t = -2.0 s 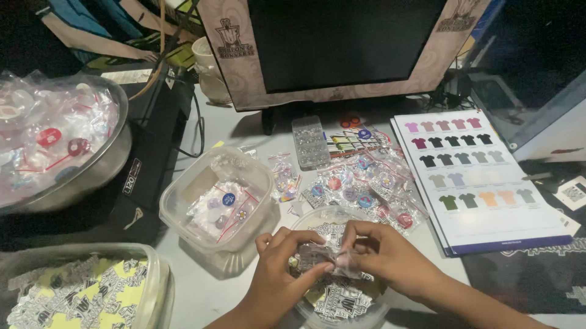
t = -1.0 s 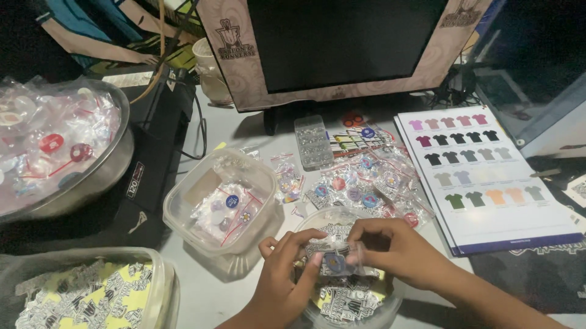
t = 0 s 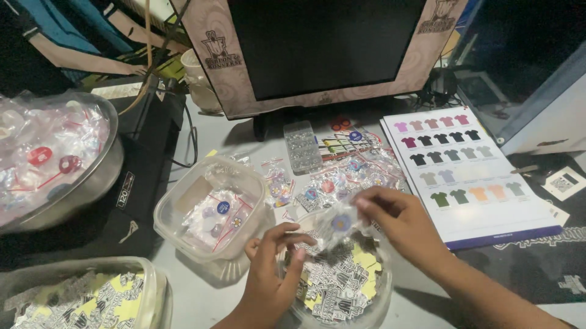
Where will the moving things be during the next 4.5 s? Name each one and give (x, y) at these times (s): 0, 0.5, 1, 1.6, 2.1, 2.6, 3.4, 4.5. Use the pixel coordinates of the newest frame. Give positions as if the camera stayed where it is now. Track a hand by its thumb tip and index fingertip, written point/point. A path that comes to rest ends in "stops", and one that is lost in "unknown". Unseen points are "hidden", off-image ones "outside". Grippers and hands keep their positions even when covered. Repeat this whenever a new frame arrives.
small zip bag with blue pin badge: (337, 226) (370, 181) hidden hidden hidden hidden hidden hidden
small clear zip bag with red seal: hidden hidden hidden hidden hidden (303, 191) (363, 209) (344, 237)
square clear plastic container: (211, 209) (211, 209) (211, 209) (211, 209) (211, 209) (211, 209) (207, 214) (201, 218)
left hand: (302, 252)/(298, 231) (293, 262)/(286, 240) (222, 325)/(242, 326) (243, 313)/(236, 292) (232, 315)/(223, 299) (228, 318)/(223, 302) (217, 260)/(220, 244) (355, 261)/(357, 202)
right hand: (359, 203)/(350, 205) (391, 168)/(397, 147) (378, 192)/(385, 174) (273, 226)/(266, 208) (212, 234)/(207, 223) (313, 196)/(305, 171) (376, 203)/(372, 196) (357, 230)/(363, 214)

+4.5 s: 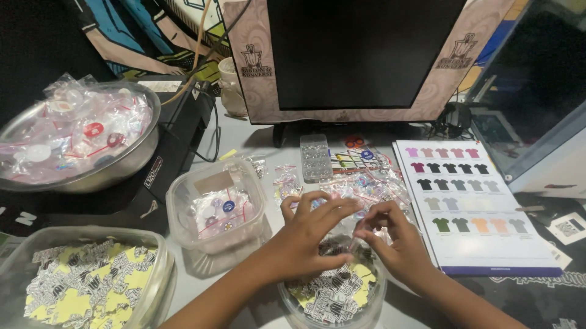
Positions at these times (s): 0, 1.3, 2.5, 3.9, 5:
small clear zip bag with red seal: (344, 239) (337, 229) (326, 220) (339, 228) (346, 241)
black-and-white logo sticker: hidden hidden hidden (361, 226) (360, 241)
left hand: (352, 262)/(360, 208) (348, 244)/(344, 213) (342, 230)/(334, 205) (350, 241)/(343, 212) (354, 237)/(352, 225)
right hand: (358, 236)/(365, 223) (355, 238)/(353, 235) (342, 269)/(338, 244) (359, 234)/(363, 223) (359, 239)/(366, 239)

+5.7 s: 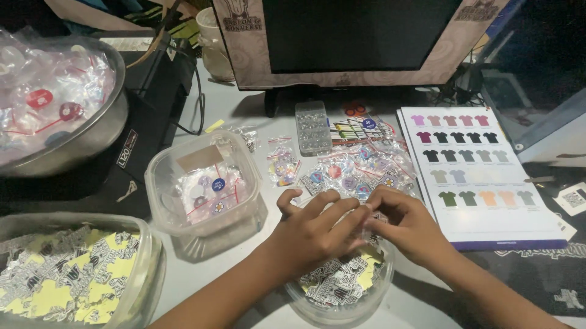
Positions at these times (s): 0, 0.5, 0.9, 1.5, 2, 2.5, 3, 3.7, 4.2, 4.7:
small clear zip bag with red seal: (355, 227) (349, 226) (364, 235) (365, 214) (322, 188) (324, 191) (336, 200) (340, 203) (342, 204) (349, 212)
black-and-white logo sticker: (365, 228) (357, 224) (346, 215) (331, 201) (317, 189) (319, 191) hidden hidden hidden hidden
black-and-white logo sticker: hidden hidden hidden hidden hidden (352, 223) (373, 204) (364, 203) (360, 204) (363, 208)
left hand: (366, 235)/(364, 208) (362, 233)/(359, 206) (370, 245)/(368, 219) (375, 227)/(372, 196) (343, 198)/(337, 165) (346, 203)/(339, 170) (348, 217)/(352, 178) (349, 213)/(352, 182) (349, 212)/(352, 181) (359, 222)/(357, 194)
right hand: (362, 221)/(368, 218) (366, 223)/(356, 218) (367, 231)/(374, 234) (358, 215)/(358, 214) (337, 240)/(339, 220) (347, 226)/(351, 222) (371, 192)/(374, 185) (358, 200)/(365, 191) (359, 204)/(361, 196) (361, 208)/(364, 199)

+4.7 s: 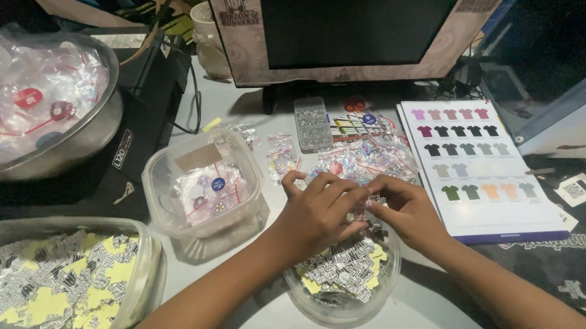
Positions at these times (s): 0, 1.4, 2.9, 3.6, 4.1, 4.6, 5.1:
small clear zip bag with red seal: (354, 209) (356, 213) (352, 199) (355, 202) (351, 199) (337, 190) (334, 186)
left hand: (365, 218)/(363, 190) (372, 225)/(367, 190) (346, 189)/(348, 180) (347, 190)/(347, 181) (363, 214)/(356, 179) (357, 203)/(344, 170) (353, 199)/(340, 165)
right hand: (366, 205)/(368, 195) (362, 213)/(364, 203) (367, 203)/(369, 193) (360, 210)/(362, 205) (363, 202)/(356, 192) (354, 231)/(351, 210) (357, 214)/(367, 218)

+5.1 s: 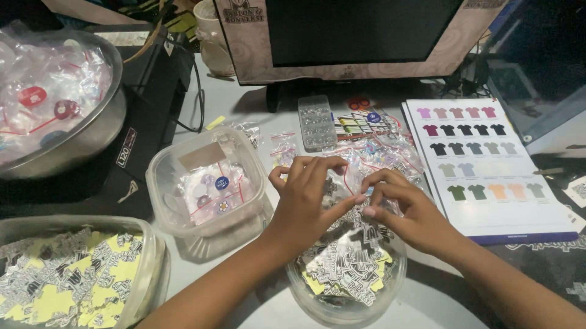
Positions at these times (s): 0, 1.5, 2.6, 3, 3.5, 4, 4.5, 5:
small clear zip bag with red seal: (340, 186) (355, 192) (361, 206) (362, 206) (362, 202) stops
black-and-white logo sticker: (371, 224) (385, 199) (380, 200) (380, 201) hidden hidden hidden hidden
left hand: (359, 198)/(346, 164) (363, 208)/(358, 173) (372, 216)/(367, 182) (374, 218)/(367, 184) (377, 217)/(369, 181) (355, 199)/(368, 175) (352, 196)/(361, 175) (353, 195)/(361, 172)
right hand: (362, 214)/(372, 218) (379, 197)/(380, 186) (371, 203)/(375, 196) (371, 208)/(366, 198) (373, 202)/(380, 195) (368, 204)/(377, 196) (370, 203)/(374, 197) (373, 206)/(378, 199)

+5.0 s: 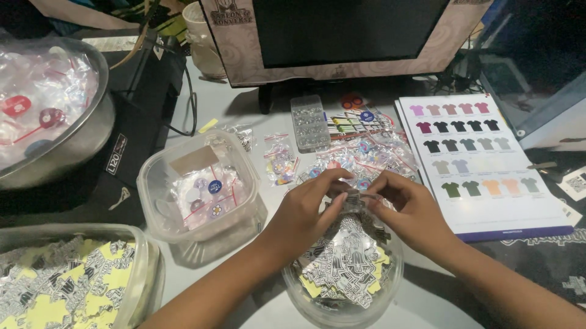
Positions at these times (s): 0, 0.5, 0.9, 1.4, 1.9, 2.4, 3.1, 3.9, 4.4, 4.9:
small clear zip bag with red seal: (354, 199) (355, 203) (359, 209) (360, 202) (361, 189) (382, 152) hidden hidden hidden hidden
left hand: (344, 195)/(351, 173) (350, 198)/(353, 174) (349, 200)/(356, 182) (344, 191)/(347, 177) (340, 186)/(340, 171) (327, 177)/(328, 168) (198, 179)/(196, 165) (165, 221)/(157, 212) (206, 232)/(203, 229) (281, 218)/(270, 203)
right hand: (365, 206)/(370, 199) (365, 209)/(373, 202) (360, 208)/(369, 202) (361, 206)/(363, 200) (382, 168)/(381, 174) (389, 163)/(390, 141) (405, 160)/(416, 144) (247, 158)/(249, 159) (216, 183)/(207, 189) (330, 197)/(338, 195)

